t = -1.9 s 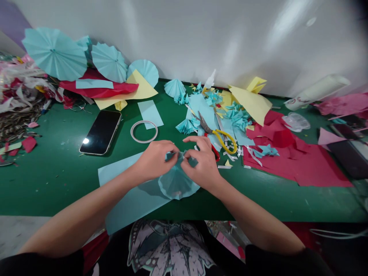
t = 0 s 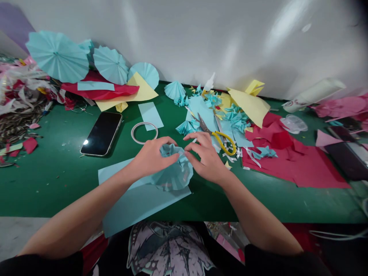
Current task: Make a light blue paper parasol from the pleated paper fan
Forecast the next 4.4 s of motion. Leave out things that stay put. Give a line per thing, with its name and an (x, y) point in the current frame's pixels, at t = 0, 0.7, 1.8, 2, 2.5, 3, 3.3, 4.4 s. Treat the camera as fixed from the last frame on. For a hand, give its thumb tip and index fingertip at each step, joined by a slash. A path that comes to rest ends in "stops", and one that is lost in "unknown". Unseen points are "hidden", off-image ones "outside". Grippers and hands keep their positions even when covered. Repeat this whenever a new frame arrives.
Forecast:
light blue pleated paper parasol canopy: (174, 167) (174, 175) (176, 180) (177, 180) (176, 178) (178, 179) (179, 179) (177, 175)
left hand: (179, 154)/(177, 149) (175, 153)/(176, 156) (177, 158)/(179, 161) stops
right hand: (186, 152)/(186, 156) (184, 153)/(185, 155) (183, 159)/(184, 168) (183, 160)/(185, 169) (182, 159)/(185, 167) stops

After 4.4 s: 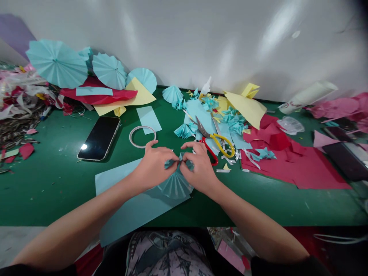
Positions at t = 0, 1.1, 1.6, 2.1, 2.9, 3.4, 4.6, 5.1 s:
light blue pleated paper parasol canopy: (175, 179) (171, 166) (174, 168) (173, 178) (173, 176) (175, 176) stops
left hand: (176, 161)/(178, 166) (167, 148)/(167, 150) (169, 149)/(163, 151) (174, 156)/(175, 157) (173, 155)/(173, 158) (177, 156)/(179, 158) (179, 159)/(182, 163) (179, 158)/(180, 162)
right hand: (183, 161)/(183, 167) (197, 145)/(200, 149) (189, 150)/(189, 154) (182, 158)/(182, 159) (186, 156)/(183, 154) (181, 157)/(181, 164) stops

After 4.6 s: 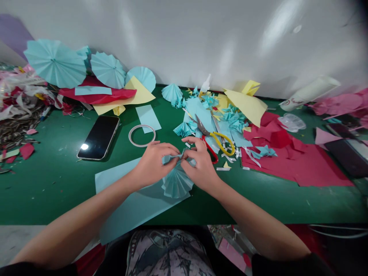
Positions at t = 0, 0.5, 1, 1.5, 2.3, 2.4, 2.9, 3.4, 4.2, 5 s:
light blue pleated paper parasol canopy: (177, 177) (176, 176) (176, 175) (175, 173) (175, 173) (175, 173) (174, 169) (174, 164) (176, 169) (175, 179)
left hand: (179, 157)/(181, 162) (178, 156)/(179, 161) (177, 155)/(179, 160) (176, 154)/(179, 158) (177, 154)/(178, 159) (176, 155)/(178, 159) (169, 149)/(170, 152) (166, 149)/(169, 151) (170, 143)/(167, 155) (174, 156)/(175, 159)
right hand: (183, 159)/(183, 165) (181, 157)/(182, 163) (181, 157)/(182, 163) (181, 157)/(181, 161) (180, 156)/(182, 161) (181, 156)/(182, 161) (189, 154)/(190, 160) (198, 137)/(199, 142) (184, 148)/(186, 152) (180, 157)/(184, 165)

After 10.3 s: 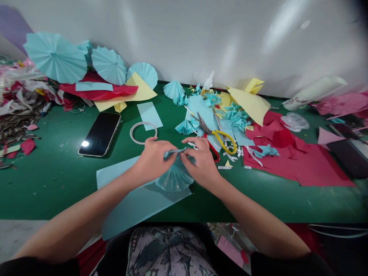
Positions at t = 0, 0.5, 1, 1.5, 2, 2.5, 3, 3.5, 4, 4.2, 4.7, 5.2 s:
light blue pleated paper parasol canopy: (175, 172) (174, 173) (175, 175) (174, 171) (175, 171) (175, 171) (173, 167) (171, 162) (174, 158) (175, 157) (178, 163) (177, 164)
left hand: (176, 152)/(179, 155) (176, 154)/(179, 158) (176, 155)/(179, 159) (175, 152)/(178, 156) (176, 153)/(179, 157) (176, 153)/(179, 156) (171, 148)/(172, 151) (167, 143)/(167, 145) (166, 138)/(166, 138) (168, 137)/(167, 136) (173, 145)/(172, 140) (171, 153)/(174, 143)
right hand: (182, 153)/(181, 159) (182, 154)/(182, 164) (183, 156)/(182, 166) (182, 154)/(183, 163) (183, 154)/(183, 160) (183, 153)/(182, 159) (186, 154)/(186, 163) (200, 142)/(201, 151) (193, 139)/(190, 142) (193, 142)/(190, 148) (188, 144)/(186, 147) (187, 144)/(184, 144)

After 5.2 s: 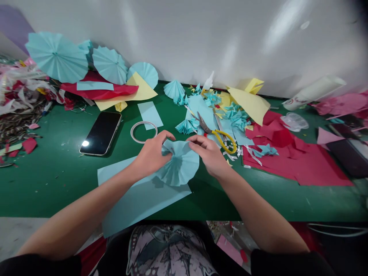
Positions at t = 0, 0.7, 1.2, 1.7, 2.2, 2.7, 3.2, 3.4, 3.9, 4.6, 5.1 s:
light blue pleated paper parasol canopy: (178, 163) (178, 160) (176, 162) (176, 163) (176, 165) (176, 166) (177, 160) (176, 148) (177, 153) (179, 148) (175, 139)
left hand: (171, 152)/(174, 142) (172, 147)/(172, 143) (172, 139)/(167, 148) (173, 136)/(169, 145) (171, 135)/(169, 144) (172, 136)/(171, 143) (169, 133)/(166, 142) (159, 127)/(160, 135) (160, 129)/(159, 139) (160, 130)/(161, 136) (153, 127)/(154, 132)
right hand: (188, 143)/(185, 144) (188, 140)/(187, 150) (188, 139)/(184, 150) (188, 138)/(186, 152) (189, 139)/(188, 150) (190, 139)/(186, 150) (197, 133)/(189, 149) (193, 137)/(191, 144) (195, 135)/(188, 144) (206, 129)/(188, 137) (196, 136)/(193, 139)

